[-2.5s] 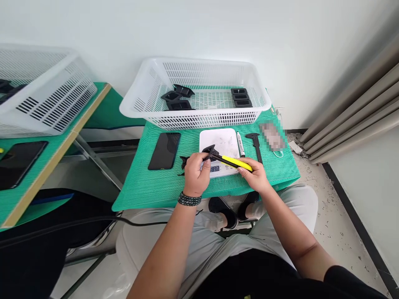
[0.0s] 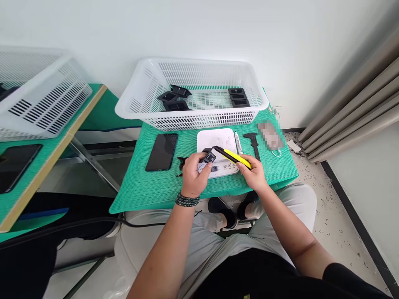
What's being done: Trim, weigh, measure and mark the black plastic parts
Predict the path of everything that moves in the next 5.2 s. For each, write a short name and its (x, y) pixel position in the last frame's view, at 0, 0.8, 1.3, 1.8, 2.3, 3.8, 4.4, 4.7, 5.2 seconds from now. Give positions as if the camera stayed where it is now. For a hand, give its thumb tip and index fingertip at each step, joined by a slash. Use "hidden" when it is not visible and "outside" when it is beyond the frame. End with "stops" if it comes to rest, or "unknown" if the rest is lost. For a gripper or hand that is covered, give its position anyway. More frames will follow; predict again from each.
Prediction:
black plastic part: (208, 156) (209, 153) (213, 152) (217, 150) (216, 149) (215, 154) (209, 152) (205, 156) (211, 152)
left hand: (210, 161)/(209, 158) (208, 159)/(202, 152) (212, 162)/(202, 145) (211, 159)/(212, 154) (210, 157)/(211, 151) (214, 164)/(214, 159) (212, 160)/(208, 155) (210, 161)/(202, 154) (210, 159)/(211, 152)

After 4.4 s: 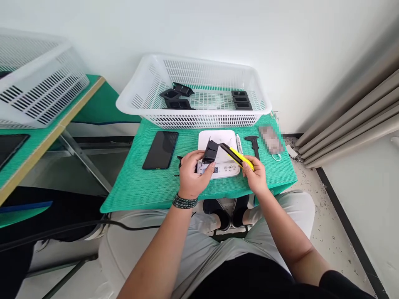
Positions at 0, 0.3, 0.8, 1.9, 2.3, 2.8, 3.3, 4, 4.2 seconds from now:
yellow and black utility knife: (238, 156) (237, 160) (237, 165) (239, 156) (246, 152) (243, 155) (247, 159) stops
left hand: (213, 161)/(208, 156) (211, 162)/(202, 155) (211, 159)/(212, 153) (214, 162)/(216, 161) (214, 163)/(216, 160) (218, 165)/(218, 161) stops
right hand: (242, 162)/(241, 159) (238, 168)/(239, 161) (239, 170)/(239, 165) (241, 163)/(241, 159) (243, 161)/(247, 153) (243, 164)/(242, 154) (264, 143)/(274, 134) (264, 142)/(273, 130) (261, 142)/(272, 129)

